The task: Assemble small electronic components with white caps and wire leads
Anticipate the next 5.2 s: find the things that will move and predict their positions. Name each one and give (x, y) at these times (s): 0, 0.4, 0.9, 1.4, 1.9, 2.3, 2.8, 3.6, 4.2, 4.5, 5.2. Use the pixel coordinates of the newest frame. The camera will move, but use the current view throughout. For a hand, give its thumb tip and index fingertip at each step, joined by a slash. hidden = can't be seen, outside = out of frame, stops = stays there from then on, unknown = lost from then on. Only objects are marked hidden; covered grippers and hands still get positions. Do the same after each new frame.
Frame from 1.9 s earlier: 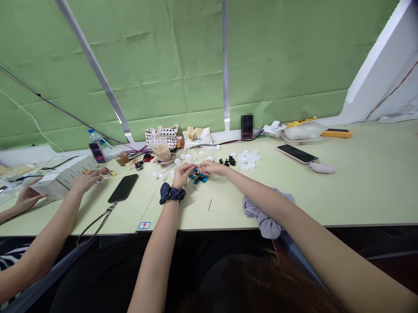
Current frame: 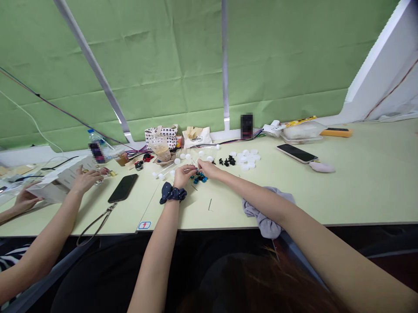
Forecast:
black component with wire leads: hidden hidden hidden hidden hidden hidden hidden (201, 170) (201, 161) (194, 165) (194, 169)
left hand: (197, 171)/(196, 169) (198, 170)/(196, 169) (198, 170)/(196, 169) (198, 170)/(196, 169) (199, 170)/(197, 170) (198, 170)/(196, 169) (195, 169)/(193, 169) (188, 172)/(187, 173) (191, 166)/(192, 170) (192, 164)/(194, 166) (194, 168)/(191, 165)
right hand: (200, 171)/(198, 169) (200, 171)/(200, 172) (200, 170)/(198, 170) (201, 169)/(199, 170) (201, 171)/(200, 171) (200, 170)/(197, 170) (209, 170)/(204, 169) (199, 174)/(199, 173) (198, 164)/(198, 162) (195, 165)/(196, 167) (196, 174)/(195, 173)

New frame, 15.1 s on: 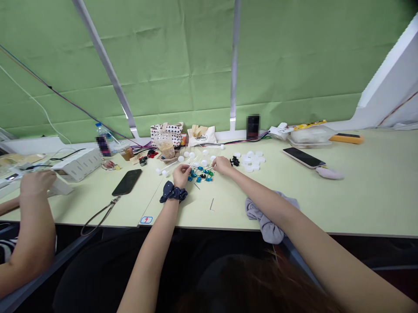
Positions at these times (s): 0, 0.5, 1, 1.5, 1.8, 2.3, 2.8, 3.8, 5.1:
left hand: (192, 168)/(190, 167) (192, 167)/(190, 166) (187, 165)/(182, 162) (197, 169)/(193, 165) (196, 168)/(192, 164) (193, 167)/(192, 165) (193, 167)/(193, 164) stops
right hand: (215, 169)/(213, 168) (199, 169)/(197, 167) (196, 168)/(196, 168) (191, 166)/(194, 166) (193, 165)/(195, 166) (196, 167)/(198, 170) (196, 167)/(197, 169) (198, 166)/(198, 170) (201, 168)/(200, 170)

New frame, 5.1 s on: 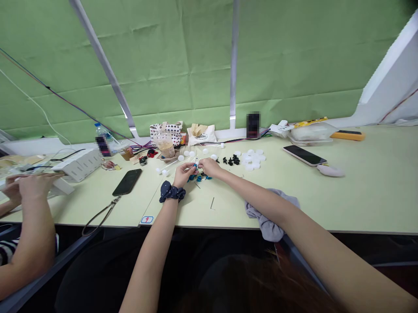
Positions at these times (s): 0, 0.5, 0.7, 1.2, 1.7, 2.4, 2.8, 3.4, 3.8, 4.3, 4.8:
black component with wire leads: hidden hidden hidden hidden hidden (206, 167) (209, 162) (205, 160) (197, 164) stops
left hand: (196, 168)/(195, 165) (198, 169)/(197, 166) (197, 169)/(196, 165) (192, 166)/(190, 165) (191, 170)/(191, 166) (190, 170)/(191, 167) (189, 173)/(195, 171) (196, 168)/(198, 167) (201, 170)/(200, 164) (197, 167)/(197, 162) (196, 167)/(196, 161)
right hand: (201, 167)/(200, 169) (201, 167)/(201, 167) (200, 167)/(198, 165) (209, 167)/(206, 167) (202, 174)/(202, 171) (206, 170)/(205, 168) (212, 165)/(209, 164) (205, 161)/(204, 160) (197, 166)/(199, 167) (198, 164)/(198, 166) (201, 164)/(199, 169)

